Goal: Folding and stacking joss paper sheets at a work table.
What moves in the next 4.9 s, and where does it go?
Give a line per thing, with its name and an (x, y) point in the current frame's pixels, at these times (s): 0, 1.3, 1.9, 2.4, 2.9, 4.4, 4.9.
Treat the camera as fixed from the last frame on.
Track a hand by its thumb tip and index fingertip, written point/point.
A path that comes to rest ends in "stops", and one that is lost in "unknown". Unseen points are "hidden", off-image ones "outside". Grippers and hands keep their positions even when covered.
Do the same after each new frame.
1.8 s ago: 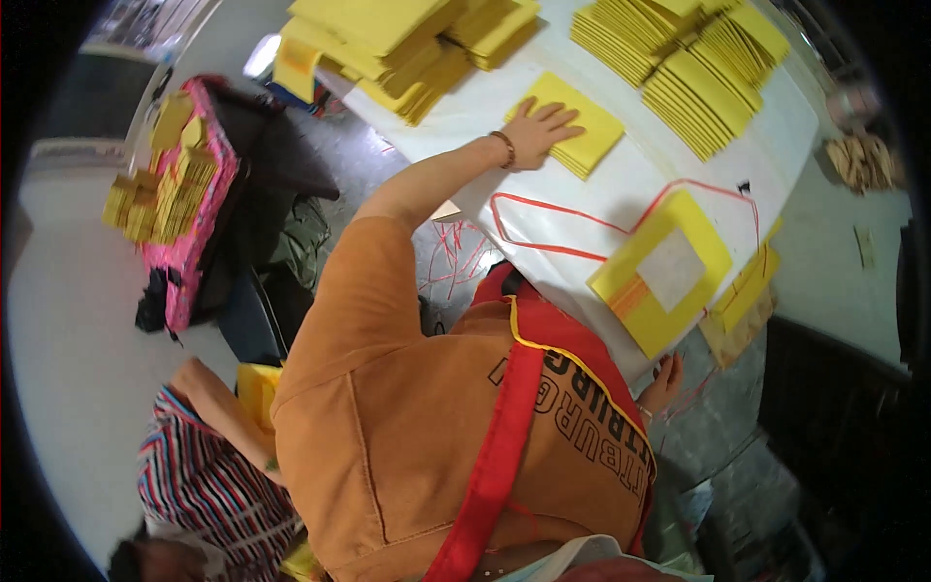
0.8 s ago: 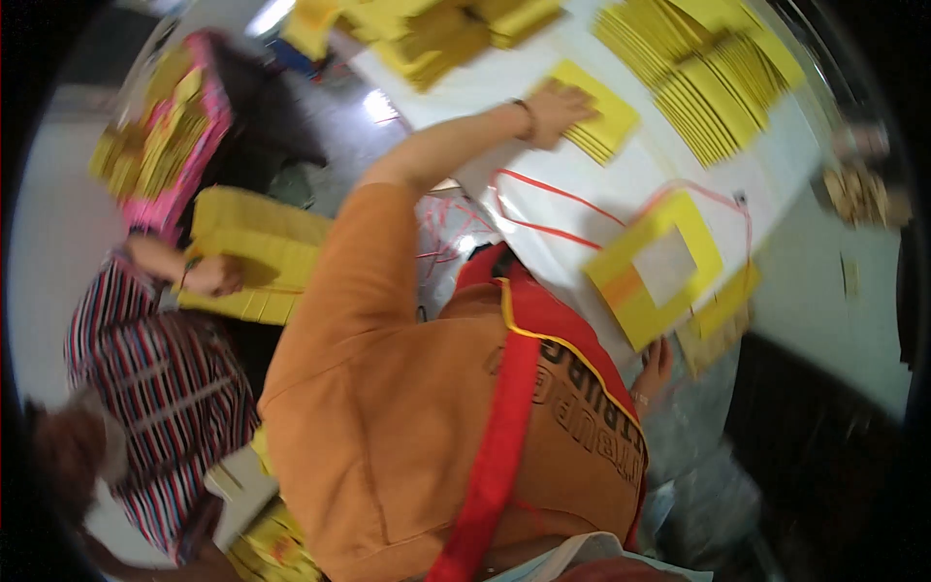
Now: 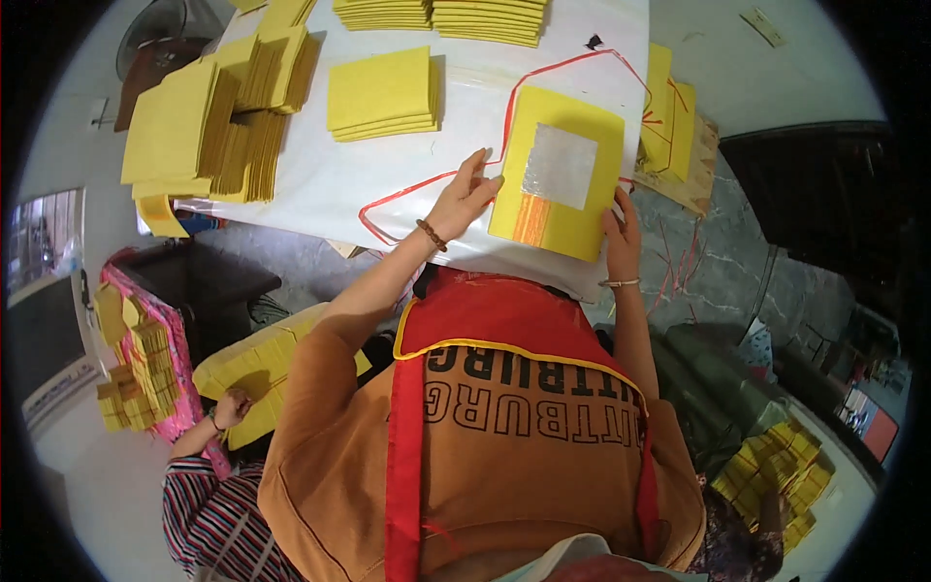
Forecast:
yellow joss paper bunch: (556, 172) (560, 170) (561, 169) (563, 171) (557, 195) (558, 155) (560, 153)
left hand: (499, 187)/(489, 155) (516, 215)/(516, 213) (516, 208)/(514, 212) (514, 214)/(533, 177) (495, 204)/(524, 201) (549, 209)/(565, 178) (543, 203)/(557, 166)
right hand: (606, 211)/(616, 189) (615, 202)/(597, 203) (615, 200)/(594, 202) (599, 210)/(596, 196) (589, 235)/(588, 218) (587, 185)/(605, 164) (562, 205)/(575, 173)

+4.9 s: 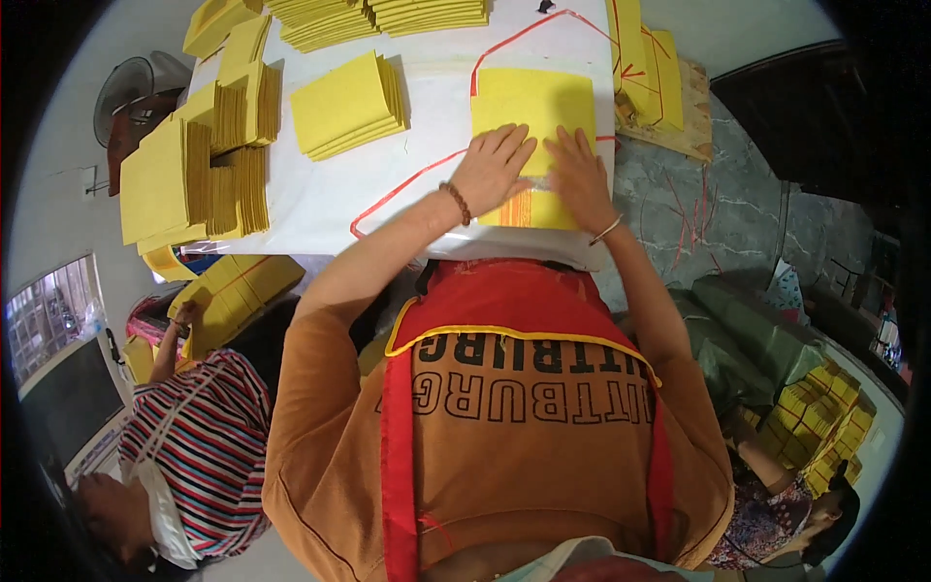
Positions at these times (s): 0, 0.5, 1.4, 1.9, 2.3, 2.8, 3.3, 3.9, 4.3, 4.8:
yellow joss paper bunch: (534, 124) (483, 86) (349, 103) (344, 96) stops
left hand: (528, 178)/(533, 138) (458, 116)/(475, 81) (358, 131)/(354, 104) (451, 164)/(460, 142) (506, 208)/(515, 188) (502, 215)/(522, 192) (506, 226)/(517, 201) (509, 210)/(513, 199) (494, 172)/(472, 136) (495, 155)/(478, 126)
right hand: (548, 176)/(555, 141) (621, 144)/(624, 123) (601, 161)/(601, 147) (579, 176)/(581, 156) (595, 164)/(584, 157) (616, 158)/(592, 149) (605, 167)/(584, 145) (617, 163)/(586, 144) (612, 166)/(602, 136) (602, 157)/(604, 125)

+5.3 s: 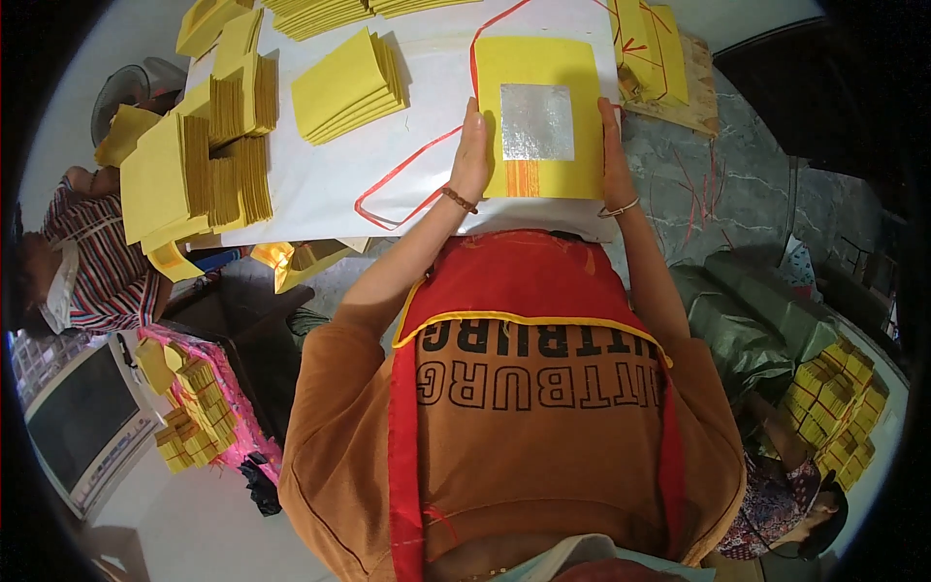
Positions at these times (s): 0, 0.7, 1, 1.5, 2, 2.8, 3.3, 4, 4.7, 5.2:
yellow joss paper bunch: (538, 119) (537, 111) (536, 107) (536, 107) (537, 107) (538, 106) (549, 128) (558, 122) (567, 103) (571, 102)
left hand: (485, 123)/(472, 103) (512, 165)/(512, 160) (507, 157)/(507, 159) (509, 155)/(508, 160) (506, 155)/(508, 158) (497, 163)/(507, 121) (500, 178)/(520, 160) (478, 122)/(479, 74) (480, 101)/(470, 63) (508, 146)/(550, 124)
right hand: (602, 130)/(593, 102) (609, 126)/(574, 131) (607, 123)/(578, 113) (605, 124)/(581, 109) (606, 124)/(579, 110) (580, 152)/(576, 137) (639, 160)/(611, 136) (609, 158)/(621, 127) (623, 132)/(622, 119) (599, 155)/(597, 132)

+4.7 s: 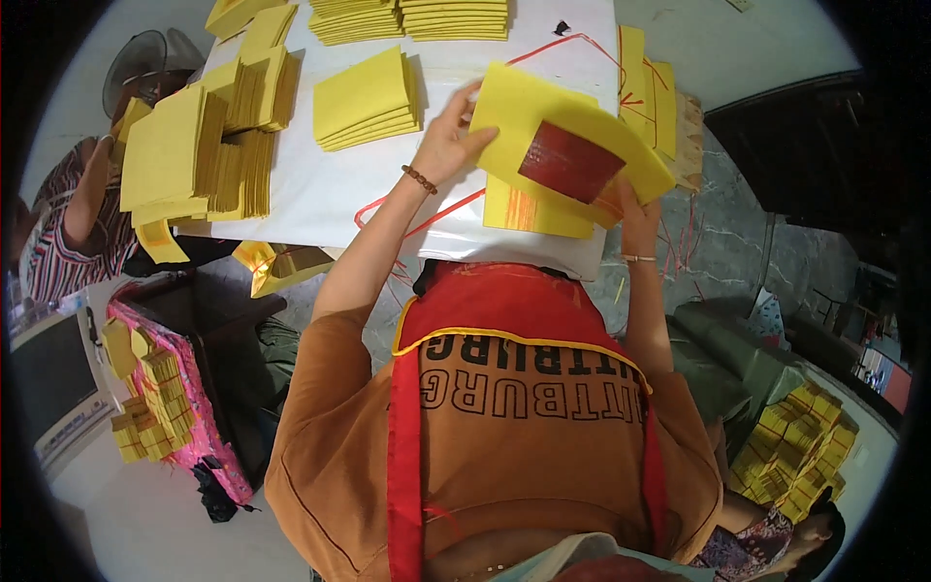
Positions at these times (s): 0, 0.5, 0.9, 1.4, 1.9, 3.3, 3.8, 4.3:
yellow joss paper bunch: (570, 148) (577, 148) (549, 190) (547, 159) (540, 155) (542, 153) (542, 156) (393, 70)
left hand: (496, 137)/(491, 100) (514, 183)/(557, 167) (487, 212)/(518, 207) (494, 174)/(491, 176) (494, 154)/(486, 163) (547, 182)/(554, 148) (543, 188)/(557, 159) (386, 99)/(399, 67)
right hand: (620, 181)/(619, 168) (597, 200)/(596, 179) (589, 231)/(596, 207) (571, 193)/(572, 177) (575, 173)/(598, 144) (560, 187)/(583, 157) (579, 189)/(584, 161) (623, 185)/(628, 168)

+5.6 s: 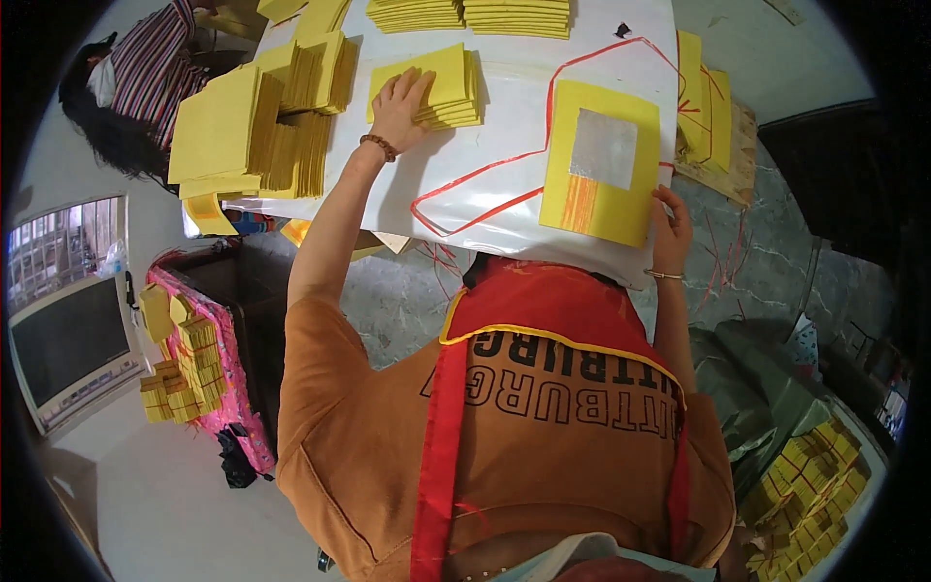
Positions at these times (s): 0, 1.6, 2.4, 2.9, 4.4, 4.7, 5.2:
yellow joss paper bunch: (601, 160) (600, 149) (601, 184) (599, 167) stops
left hand: (428, 124)/(432, 75) (562, 190)/(564, 193) (537, 192)/(572, 188) (558, 164)/(549, 172) (560, 147)/(544, 148) (599, 181)/(605, 147) (599, 201)/(609, 158)
right hand: (656, 202)/(658, 188) (660, 199)/(641, 192) (635, 220)/(634, 202) (629, 195)/(643, 175) (625, 183)/(640, 174) (626, 184)/(639, 176) (598, 225)/(619, 191)

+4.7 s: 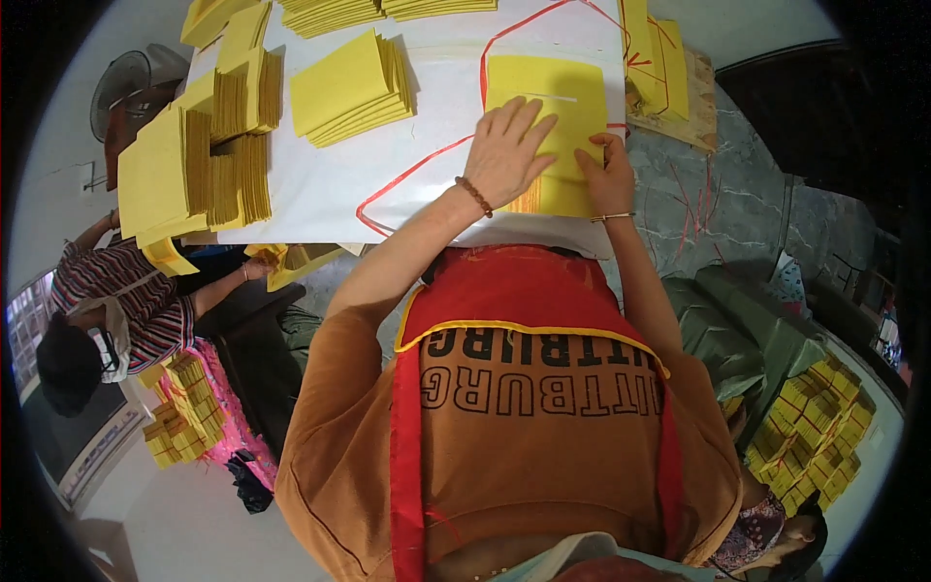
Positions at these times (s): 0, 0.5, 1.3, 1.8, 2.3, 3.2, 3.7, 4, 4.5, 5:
yellow joss paper bunch: (545, 138) (548, 139) (328, 74) (347, 88) (337, 84) stops
left hand: (546, 156)/(547, 119) (549, 176)/(554, 130) (322, 105)/(334, 71) (349, 126)/(354, 83) (359, 125)/(357, 72) (518, 178)/(513, 177) (513, 170)/(517, 172) (513, 167)/(516, 170) (489, 166)/(520, 146) (498, 172)/(495, 166)
right hand: (578, 152)/(591, 141) (552, 200)/(569, 161) (633, 167)/(625, 149) (607, 172)/(606, 158) (597, 175)/(598, 159) (615, 157)/(593, 155) (615, 158)/(592, 154) (592, 177)/(590, 162) (587, 173)/(594, 154) (576, 192)/(577, 172)

